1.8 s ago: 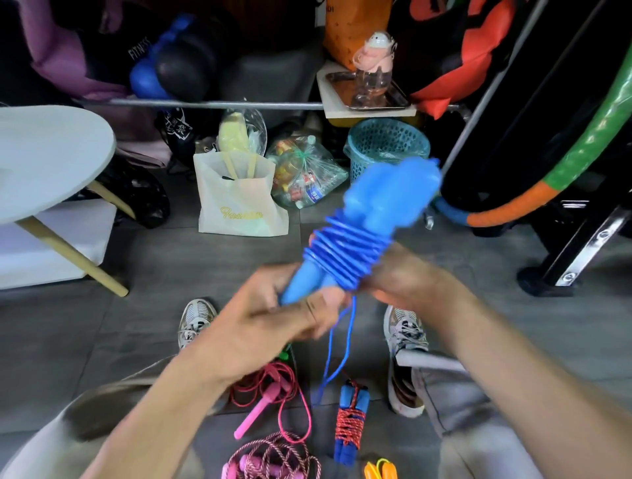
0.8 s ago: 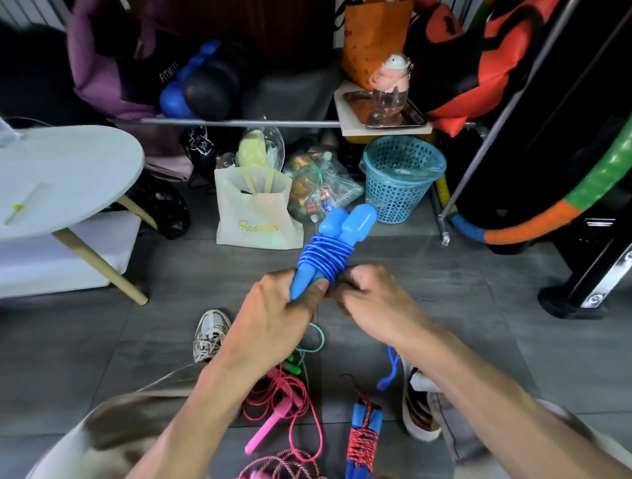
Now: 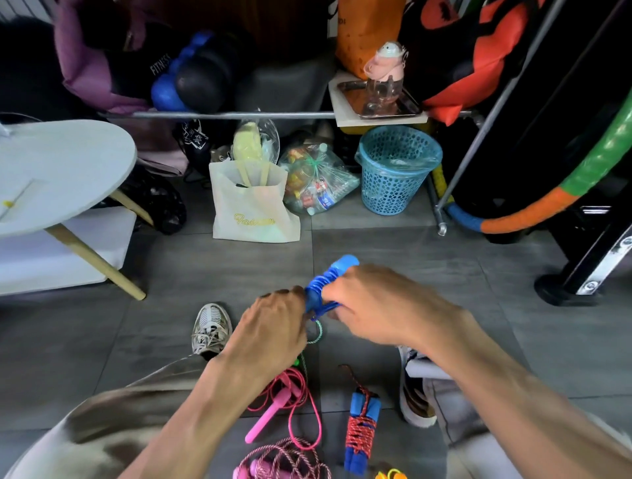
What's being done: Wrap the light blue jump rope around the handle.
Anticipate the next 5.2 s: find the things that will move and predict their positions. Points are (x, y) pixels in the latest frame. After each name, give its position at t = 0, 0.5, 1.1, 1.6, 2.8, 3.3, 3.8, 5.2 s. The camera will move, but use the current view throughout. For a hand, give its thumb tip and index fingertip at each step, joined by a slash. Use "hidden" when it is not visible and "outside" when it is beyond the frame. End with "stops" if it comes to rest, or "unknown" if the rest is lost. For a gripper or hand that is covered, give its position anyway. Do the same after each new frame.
light blue jump rope: (321, 289) (366, 331) (378, 322) (393, 282) (318, 254) (328, 253) (306, 256) (314, 259)
left hand: (309, 308)/(307, 305) (340, 338)/(329, 339) (353, 339)/(329, 342) (361, 320)/(348, 335) (321, 297)/(330, 268) (336, 290)/(318, 239) (317, 281)/(305, 247) (331, 289)/(312, 238)
right hand: (332, 305)/(335, 307) (330, 320)/(342, 308) (348, 292)/(344, 284) (379, 298)/(370, 280) (297, 268)/(294, 259) (311, 248)/(322, 267) (302, 268)/(306, 277) (325, 269)/(327, 252)

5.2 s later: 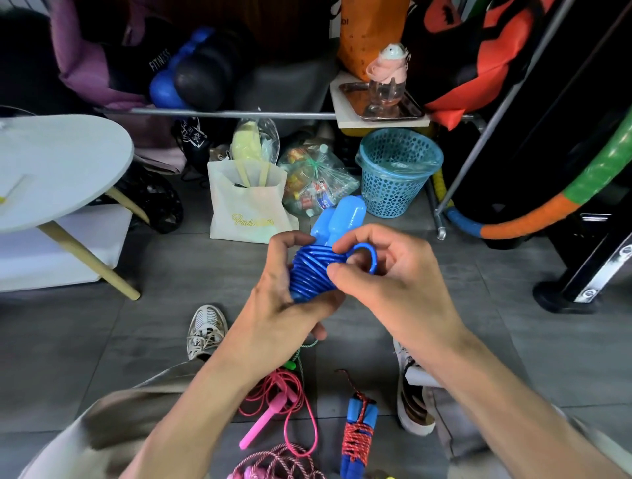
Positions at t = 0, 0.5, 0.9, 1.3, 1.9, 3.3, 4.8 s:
light blue jump rope: (318, 267) (304, 267) (306, 274) (310, 283) (304, 284) (297, 276) (305, 273)
left hand: (334, 297)/(316, 245) (325, 303)/(314, 255) (332, 298)/(322, 265) (297, 264)/(319, 263) (294, 275)/(308, 267) (291, 272)/(290, 268) (300, 261)/(306, 257)
right hand: (329, 277)/(332, 260) (314, 283)/(319, 249) (322, 249)/(323, 248) (317, 257)/(323, 255) (308, 282)/(305, 262) (308, 263)/(308, 266) (324, 272)/(318, 256)

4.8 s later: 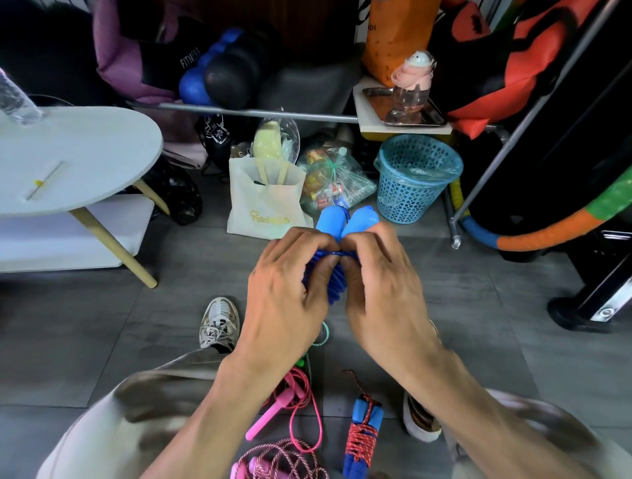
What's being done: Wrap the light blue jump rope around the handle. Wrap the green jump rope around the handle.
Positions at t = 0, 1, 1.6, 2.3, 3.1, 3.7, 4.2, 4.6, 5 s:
light blue jump rope: (331, 269) (342, 285) (333, 280) (333, 268) (329, 259) (389, 354) (396, 460) (394, 451) (391, 438)
left hand: (327, 257)/(334, 254) (332, 280)/(313, 253) (336, 277)/(320, 272) (366, 295)/(354, 250) (348, 286)/(319, 203) (314, 371)/(324, 331) (311, 375)/(322, 341) (309, 359)/(315, 327) (263, 334)/(272, 310)
right hand: (350, 269)/(344, 253) (356, 250)/(358, 250) (342, 271)/(341, 274) (372, 261)/(354, 260) (347, 252)/(337, 251) (368, 344)/(379, 347) (383, 447)/(399, 442) (383, 442)/(393, 438) (322, 392)/(320, 388)

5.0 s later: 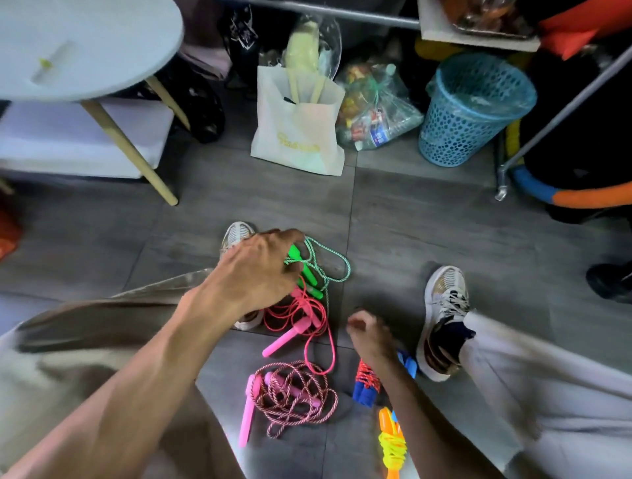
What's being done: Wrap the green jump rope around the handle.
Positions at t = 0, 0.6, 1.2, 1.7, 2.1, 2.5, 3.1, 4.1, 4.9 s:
green jump rope: (306, 267) (289, 250) (301, 187) (443, 157) (482, 140) (492, 176) (498, 160) (405, 171) (419, 176)
left hand: (298, 257)/(308, 233) (269, 269)/(275, 245) (329, 218)/(303, 224) (392, 212)/(398, 195) (464, 164)/(451, 166) (431, 227)/(439, 228) (450, 180)/(446, 207) (422, 183)/(414, 209) (427, 186)/(419, 214)
right hand: (344, 324)/(341, 320) (303, 300)/(311, 295) (349, 249)/(349, 234) (399, 246)/(403, 229) (386, 210)/(389, 206) (560, 73)/(530, 92) (438, 207)/(413, 189) (571, 126)/(556, 116) (529, 149)/(513, 118)

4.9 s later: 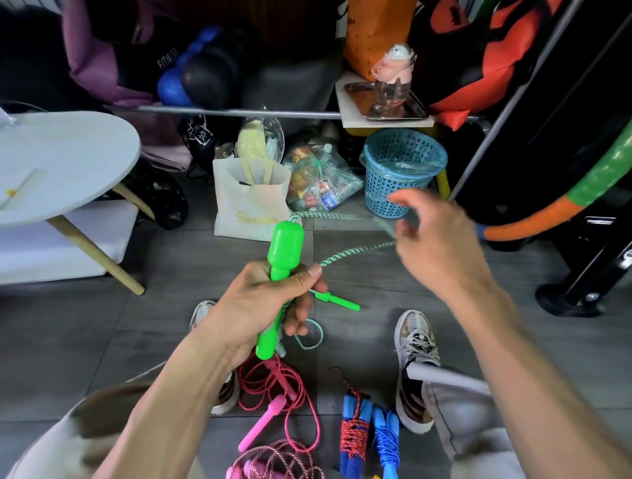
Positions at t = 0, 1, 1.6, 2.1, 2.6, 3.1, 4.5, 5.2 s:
green jump rope: (278, 286) (284, 287) (276, 284) (289, 287) (286, 287) (280, 285) (284, 284) (291, 284)
left hand: (322, 271)/(324, 292) (328, 275)/(330, 295) (318, 280)/(312, 275) (328, 273)/(336, 282) (327, 266)/(334, 289) (325, 269)/(327, 291) (326, 266)/(330, 289) (334, 267)/(337, 294)
right hand: (404, 225)/(388, 204) (420, 212)/(420, 210) (341, 262)/(335, 258) (350, 247)/(344, 238) (393, 245)/(375, 206) (450, 208)/(436, 200) (386, 225)/(380, 214) (357, 253)/(346, 223)

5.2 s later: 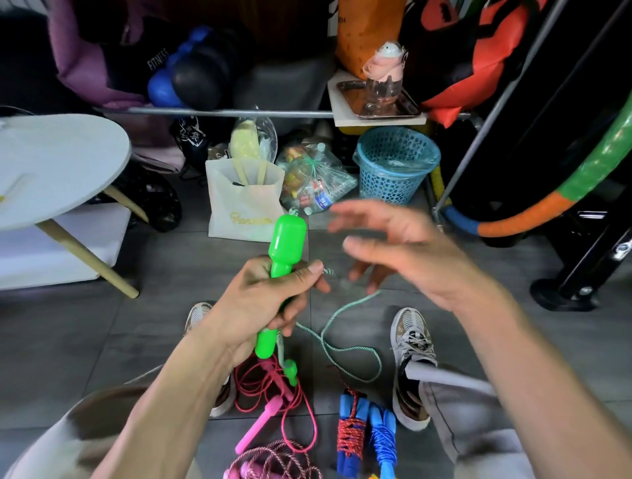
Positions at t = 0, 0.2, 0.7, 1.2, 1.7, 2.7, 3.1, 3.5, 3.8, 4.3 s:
green jump rope: (278, 284) (283, 286) (276, 287) (274, 291) (264, 290) (295, 311) (339, 286) (347, 299) (344, 290) (346, 277)
left hand: (322, 267)/(326, 294) (324, 268)/(329, 295) (320, 269)/(324, 293) (317, 265)/(321, 288) (280, 232)/(293, 251) (338, 295)/(333, 308) (355, 327)/(361, 301) (377, 355)/(380, 339) (368, 310)/(371, 318) (355, 291)/(354, 299)
right hand: (344, 252)/(333, 222) (324, 276)/(324, 272) (413, 213)/(411, 186) (394, 207)/(389, 209) (289, 319)/(278, 282) (309, 271)/(286, 275) (348, 241)/(317, 225) (351, 264)/(316, 233) (356, 266)/(320, 239) (351, 222)/(325, 223)

